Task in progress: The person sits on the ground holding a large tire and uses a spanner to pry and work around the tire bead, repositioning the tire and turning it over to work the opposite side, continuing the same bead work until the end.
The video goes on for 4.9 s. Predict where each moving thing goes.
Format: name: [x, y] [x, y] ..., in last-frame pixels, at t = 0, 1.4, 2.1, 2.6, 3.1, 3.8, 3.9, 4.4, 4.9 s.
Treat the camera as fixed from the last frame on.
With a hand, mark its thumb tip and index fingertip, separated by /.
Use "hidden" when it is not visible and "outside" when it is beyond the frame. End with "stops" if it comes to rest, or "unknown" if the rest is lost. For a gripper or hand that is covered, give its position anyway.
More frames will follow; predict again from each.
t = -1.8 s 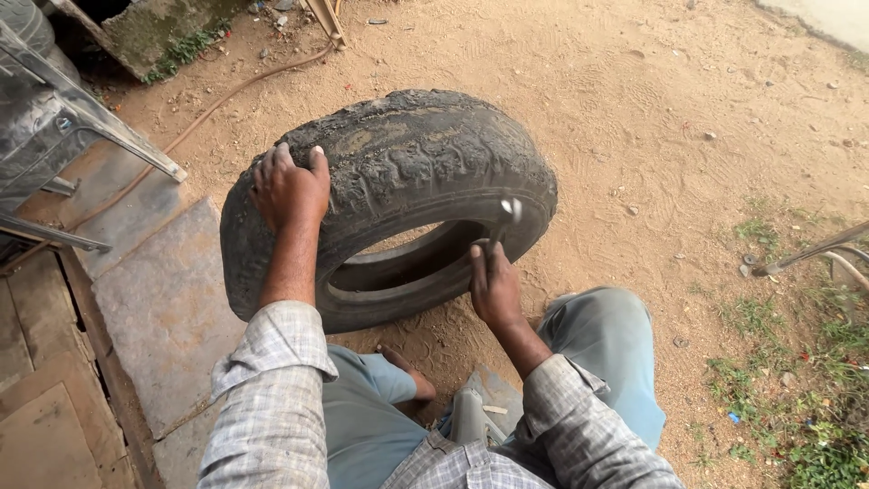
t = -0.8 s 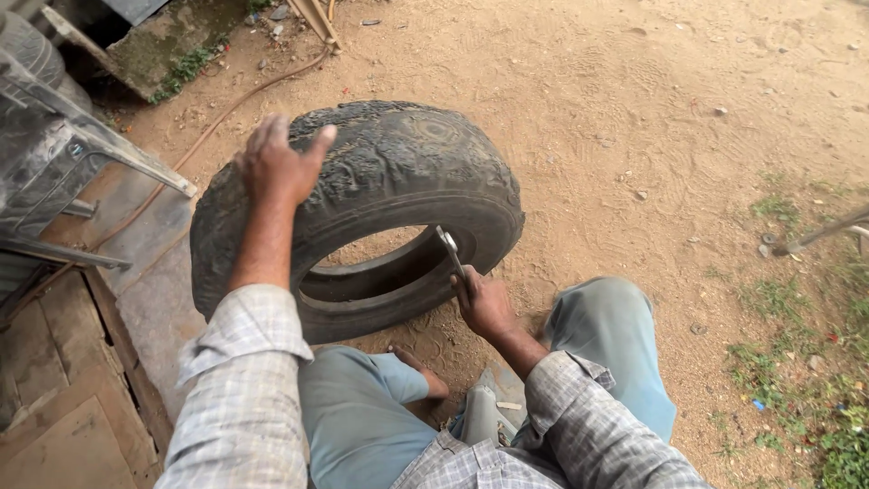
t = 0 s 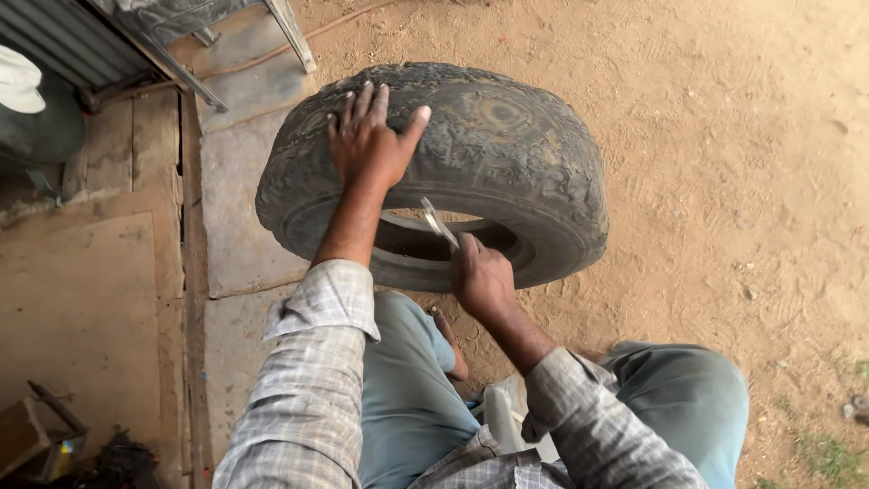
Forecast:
silver open-ended spanner: [445, 232] [498, 232] [549, 221] [559, 237] [533, 215] [499, 223] [493, 234] [538, 220] [562, 244]
left hand: [423, 111]/[380, 83] [445, 98]/[404, 74] [446, 99]/[406, 76] [443, 101]/[403, 77] [441, 101]/[401, 76] [440, 100]/[400, 76] [440, 101]/[400, 76] [437, 102]/[398, 77] [430, 109]/[392, 83]
right hand: [455, 248]/[459, 238] [491, 242]/[495, 238] [524, 243]/[530, 237] [527, 249]/[530, 247] [506, 243]/[509, 241] [480, 246]/[485, 246] [479, 240]/[484, 241] [513, 246]/[517, 248] [531, 247]/[532, 247]

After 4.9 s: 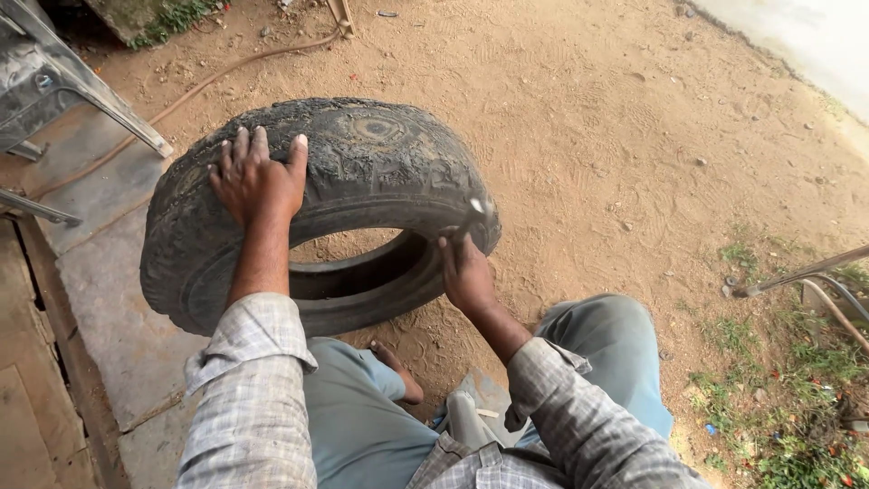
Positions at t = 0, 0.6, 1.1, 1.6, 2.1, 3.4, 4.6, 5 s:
worn black tire: [320, 213] [325, 212] [331, 209] [315, 200] [301, 205] [298, 206] [339, 203] [375, 208]
silver open-ended spanner: [466, 228] [452, 234] [434, 242] [372, 250] [352, 283] [395, 272] [433, 218] [431, 176]
left hand: [300, 142]/[255, 128] [294, 145]/[251, 132] [274, 142]/[212, 145] [230, 151]/[160, 165] [208, 159]/[148, 174] [200, 158]/[145, 173] [306, 155]/[228, 158] [386, 159]/[310, 144]
right hand: [439, 240]/[441, 240] [437, 251]/[442, 250] [437, 268]/[441, 260] [398, 259]/[394, 250] [372, 273]/[366, 262] [408, 252]/[402, 248] [418, 196]/[413, 186] [424, 139]/[420, 128]

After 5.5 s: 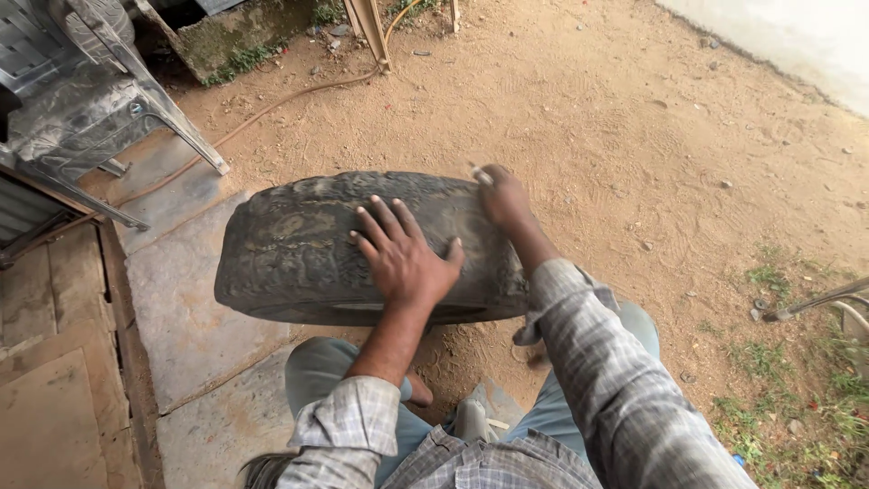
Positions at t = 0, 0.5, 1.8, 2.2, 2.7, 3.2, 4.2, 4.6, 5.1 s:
worn black tire: [377, 247] [420, 254] [430, 215] [432, 209] [429, 209] [428, 205] [427, 217] [425, 212] [425, 205]
silver open-ended spanner: [483, 178] [600, 271] [477, 226] [458, 210] [474, 185] [458, 138] [449, 169] [459, 195] [468, 234]
left hand: [452, 242]/[391, 199] [542, 297]/[515, 242] [398, 194]/[375, 170] [394, 201]/[371, 177] [399, 233]/[366, 211] [406, 246]/[364, 222] [402, 248]/[361, 225] [398, 234]/[358, 214] [398, 214]/[362, 197]
right hand: [484, 181]/[479, 174] [587, 255]/[579, 252] [477, 256]/[480, 252] [473, 241]/[481, 243] [477, 226]/[481, 214] [478, 162]/[481, 157] [462, 208]/[469, 207] [466, 252]/[472, 231] [475, 274]/[480, 261]

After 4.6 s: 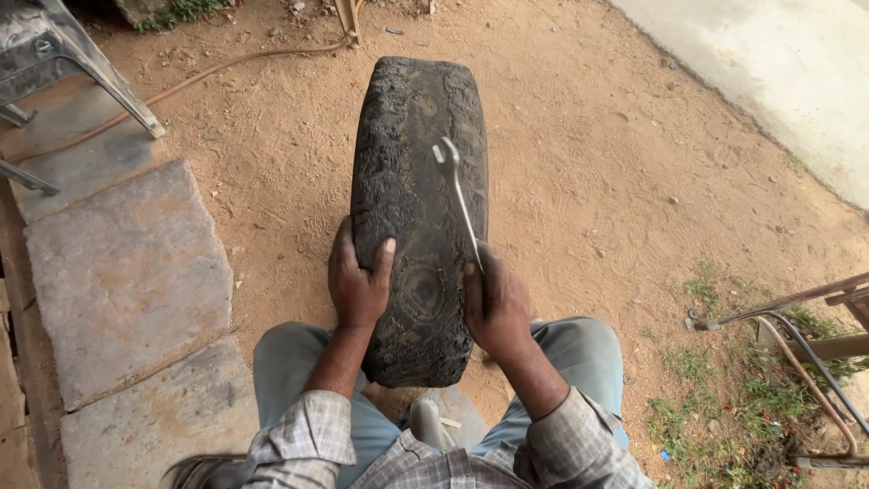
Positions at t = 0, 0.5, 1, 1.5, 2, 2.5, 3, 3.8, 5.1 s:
worn black tire: [420, 221] [420, 213] [426, 204] [421, 205] [429, 200] [427, 203] [436, 200] [434, 185] [420, 209]
silver open-ended spanner: [463, 208] [464, 248] [475, 265] [463, 268] [470, 285] [470, 268] [506, 264] [506, 250] [508, 268]
left hand: [390, 243]/[346, 217] [392, 221]/[351, 198] [376, 209]/[351, 194] [356, 251]/[339, 234] [400, 288]/[362, 256] [398, 278]/[362, 250] [424, 238]/[356, 200] [438, 230]/[361, 191] [421, 267]/[345, 232]
right hand: [466, 269]/[473, 247] [469, 291]/[474, 277] [465, 309]/[471, 302] [472, 312]/[478, 305] [467, 313]/[475, 309] [469, 309]/[475, 303] [489, 294]/[487, 291] [484, 281]/[487, 276] [489, 277]/[488, 270]

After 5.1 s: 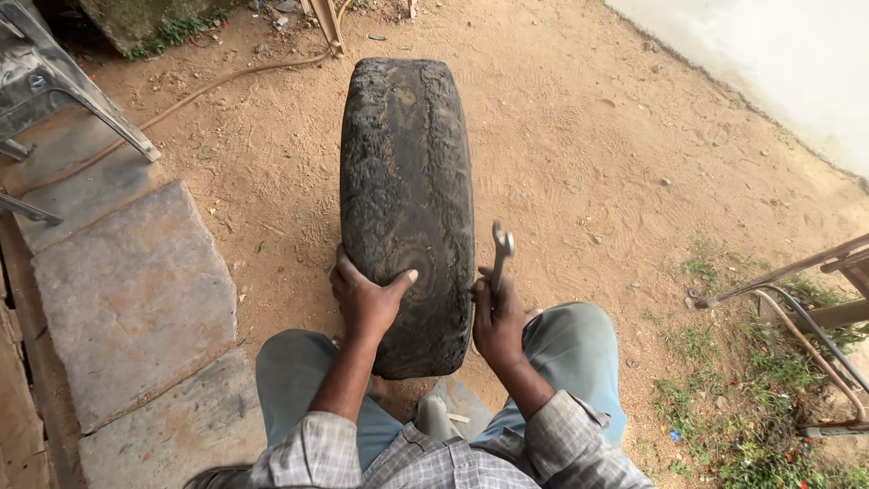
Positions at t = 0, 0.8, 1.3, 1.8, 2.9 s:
worn black tire: [407, 217] [407, 218] [406, 208] [407, 196] [408, 213]
silver open-ended spanner: [498, 269] [438, 267] [441, 260] [441, 261] [442, 254]
left hand: [412, 274]/[335, 246] [415, 280]/[337, 241] [414, 272]/[337, 234] [414, 271]/[335, 236] [416, 270]/[331, 226]
right hand: [481, 280]/[479, 272] [433, 276]/[480, 234] [428, 269]/[474, 234] [429, 272]/[475, 236] [431, 268]/[481, 230]

